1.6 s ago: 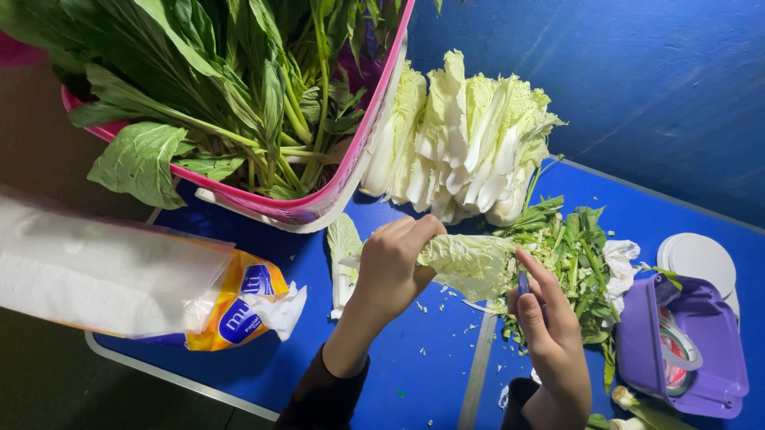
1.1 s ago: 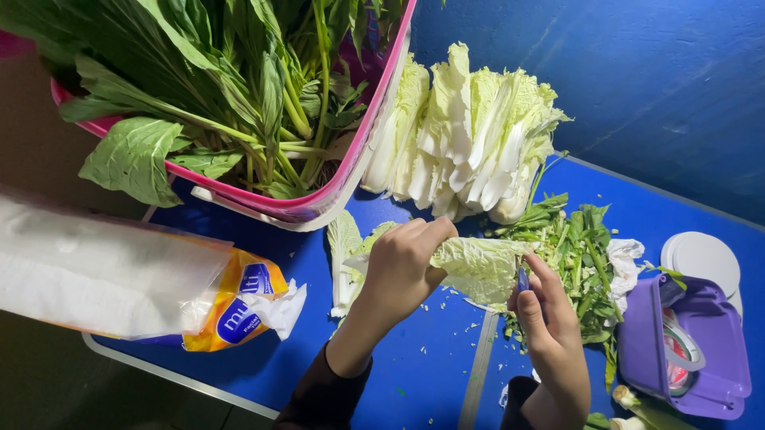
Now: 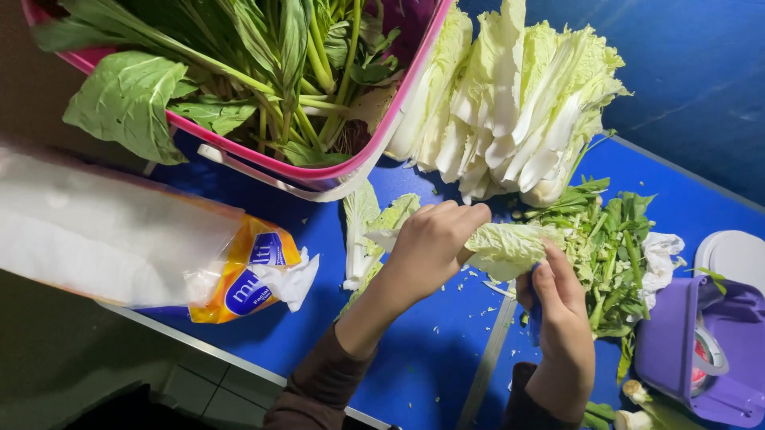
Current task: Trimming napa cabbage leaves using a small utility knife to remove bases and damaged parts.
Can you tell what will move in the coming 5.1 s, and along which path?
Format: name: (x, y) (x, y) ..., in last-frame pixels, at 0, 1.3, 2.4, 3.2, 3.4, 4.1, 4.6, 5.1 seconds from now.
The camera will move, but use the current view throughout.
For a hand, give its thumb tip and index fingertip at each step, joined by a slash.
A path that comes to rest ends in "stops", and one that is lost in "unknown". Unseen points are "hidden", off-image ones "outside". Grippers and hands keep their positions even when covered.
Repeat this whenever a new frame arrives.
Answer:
blue utility knife: (537, 299) (530, 327) (516, 325) (510, 316) (508, 314) (506, 313) (502, 302) (548, 295)
large napa cabbage leaf: (484, 247) (409, 244) (440, 291) (437, 289) (439, 291) (440, 290) (443, 299) (443, 301)
left hand: (451, 247)/(474, 231) (428, 246)/(433, 238) (447, 294)/(459, 280) (445, 290)/(457, 277) (444, 291)/(458, 277) (442, 284)/(460, 272) (451, 294)/(468, 285) (448, 293)/(463, 286)
right hand: (542, 268)/(531, 249) (552, 289)/(546, 261) (522, 304)/(511, 267) (513, 303)/(506, 268) (514, 299)/(503, 275) (516, 296)/(517, 263) (504, 289)/(500, 266) (546, 292)/(554, 269)

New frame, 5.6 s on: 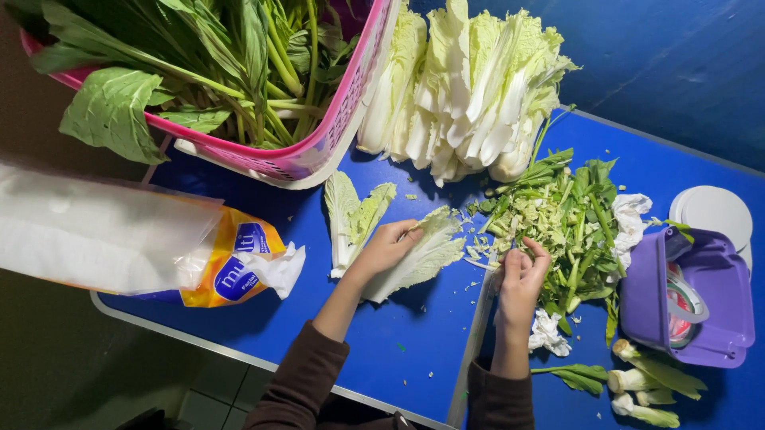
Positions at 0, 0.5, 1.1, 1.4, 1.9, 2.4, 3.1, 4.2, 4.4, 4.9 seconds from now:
blue utility knife: (516, 260) (484, 289) (481, 264) (482, 263) (495, 275) (488, 284) (483, 272) (475, 280) (473, 276) (478, 274)
large napa cabbage leaf: (416, 256) (423, 271) (424, 266) (423, 266) (421, 255) (422, 241) (418, 234) stops
left hand: (421, 232)/(425, 236) (435, 261)/(437, 261) (434, 254)/(440, 253) (431, 254)/(434, 254) (420, 237)/(427, 234) (423, 242)/(416, 212) (415, 234)/(413, 220) (420, 238)/(417, 228) (422, 238)/(418, 228) (416, 235)/(412, 226)
right hand: (517, 249)/(523, 239) (484, 260)/(476, 235) (489, 255)/(480, 237) (492, 252)/(485, 234) (503, 249)/(490, 234) (491, 255)/(501, 240) (494, 255)/(479, 235) (475, 259)/(470, 231) (476, 256)/(474, 229) (481, 259)/(481, 227)

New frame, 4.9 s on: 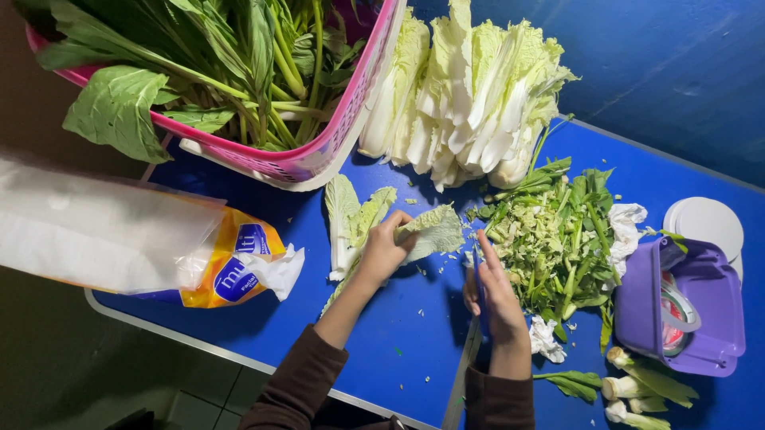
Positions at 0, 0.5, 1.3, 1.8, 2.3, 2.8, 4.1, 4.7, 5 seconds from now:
blue utility knife: (478, 277) (476, 281) (486, 289) (476, 284) (476, 283) (476, 289) (477, 284) (479, 276) (495, 290)
right hand: (482, 262)/(481, 231) (478, 264)/(472, 236) (495, 257)/(486, 245) (477, 263)/(470, 237) (478, 265)/(472, 235) (476, 270)/(470, 237) (476, 267)/(471, 237) (481, 262)/(476, 235) (504, 257)/(500, 234)

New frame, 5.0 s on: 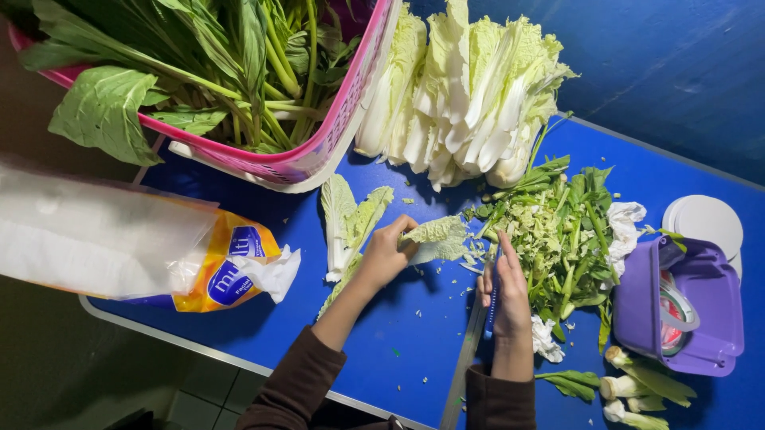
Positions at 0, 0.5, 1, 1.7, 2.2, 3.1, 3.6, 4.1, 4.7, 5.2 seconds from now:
blue utility knife: (494, 290) (500, 277) (503, 276) (504, 275) (505, 275) (506, 275) (505, 275) (497, 282) (501, 289) (502, 293)
large napa cabbage leaf: (428, 241) (427, 241) (427, 240) (426, 240) (427, 240) (426, 240) (426, 240) (426, 239) (431, 238) (481, 48)
left hand: (417, 246)/(419, 236) (417, 244)/(418, 235) (417, 243)/(418, 235) (415, 245)/(417, 235) (415, 244)/(417, 235) (416, 244)/(417, 235) (416, 243)/(417, 235) (415, 243)/(416, 234) (415, 245)/(430, 220) (505, 90)/(449, 2)
right hand: (503, 257)/(498, 234) (512, 255)/(491, 248) (495, 257)/(485, 273) (492, 257)/(485, 257) (490, 259)/(486, 258) (491, 259)/(491, 256) (491, 259)/(490, 255) (489, 261)/(485, 255) (501, 268)/(498, 258) (500, 273)/(500, 266)

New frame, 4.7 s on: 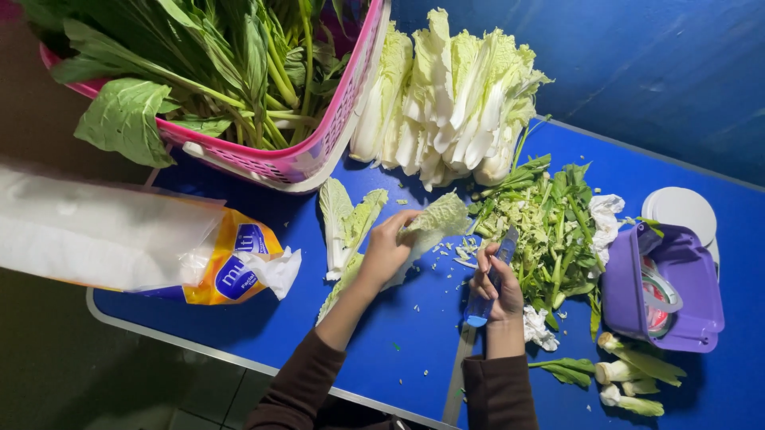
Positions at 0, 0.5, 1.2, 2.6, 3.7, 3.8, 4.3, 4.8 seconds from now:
blue utility knife: (493, 277) (493, 279) (489, 279) (486, 276) (475, 227) (474, 228) (475, 235) (495, 218)
large napa cabbage leaf: (424, 233) (461, 56) (401, 71) stops
small yellow-green napa cabbage leaf: (363, 219) (367, 215) (372, 209) (380, 197) (431, 187) (434, 190) (435, 191) (425, 172)
small pale napa cabbage leaf: (336, 221) (336, 221) (336, 221) (354, 210) (351, 189) stops
left hand: (410, 237)/(423, 212) (483, 90)/(428, 16) (370, 238)/(364, 225) (376, 202)/(378, 195) (432, 193)/(437, 185) (431, 199)/(439, 193) (434, 196)/(442, 200) (426, 175)/(430, 187)
right hand: (492, 257)/(488, 248) (490, 260)/(490, 253) (491, 260)/(487, 248) (491, 254)/(483, 241) (482, 195)/(478, 162) (480, 198)/(478, 163) (478, 203)/(468, 177) (503, 194)/(500, 166)

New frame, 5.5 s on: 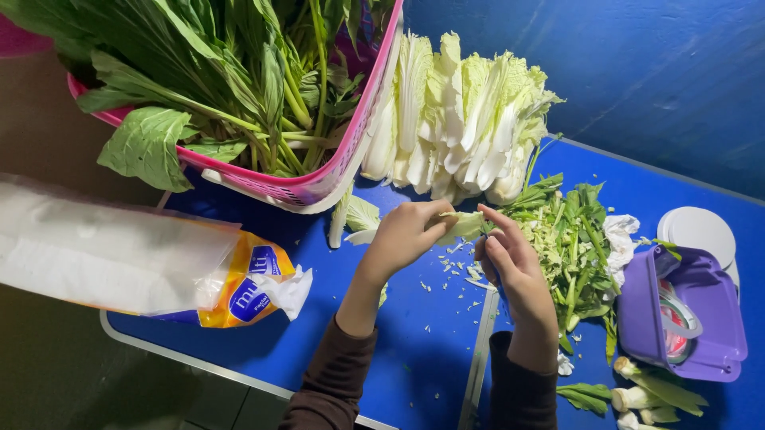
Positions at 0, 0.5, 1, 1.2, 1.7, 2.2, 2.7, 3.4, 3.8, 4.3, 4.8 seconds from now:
blue utility knife: (490, 248) (491, 244) (533, 244) (525, 248) (496, 252) (555, 246) (556, 247) (517, 265) (512, 266) (497, 264) (510, 282)
small yellow-green napa cabbage leaf: (452, 227) (454, 226) (443, 219) (441, 217) (463, 234) (445, 222) (447, 220) (450, 223) (449, 225) (458, 228) (461, 255)
left hand: (445, 226)/(454, 224) (449, 229)/(458, 226) (435, 223)/(445, 220) (430, 221)/(439, 220) (458, 237)/(462, 237) (438, 224)/(443, 224) (438, 222)/(442, 224) (443, 225)/(446, 225) (448, 231)/(452, 223) (459, 236)/(471, 217) (478, 243)/(484, 236)
right hand: (487, 241)/(480, 206) (492, 237)/(486, 211) (534, 227)/(537, 199) (524, 236)/(531, 198) (496, 245)/(484, 220) (561, 231)/(554, 204) (564, 234)/(560, 207) (521, 250)/(517, 210) (514, 253)/(511, 210) (498, 257)/(496, 214) (520, 256)/(503, 216)

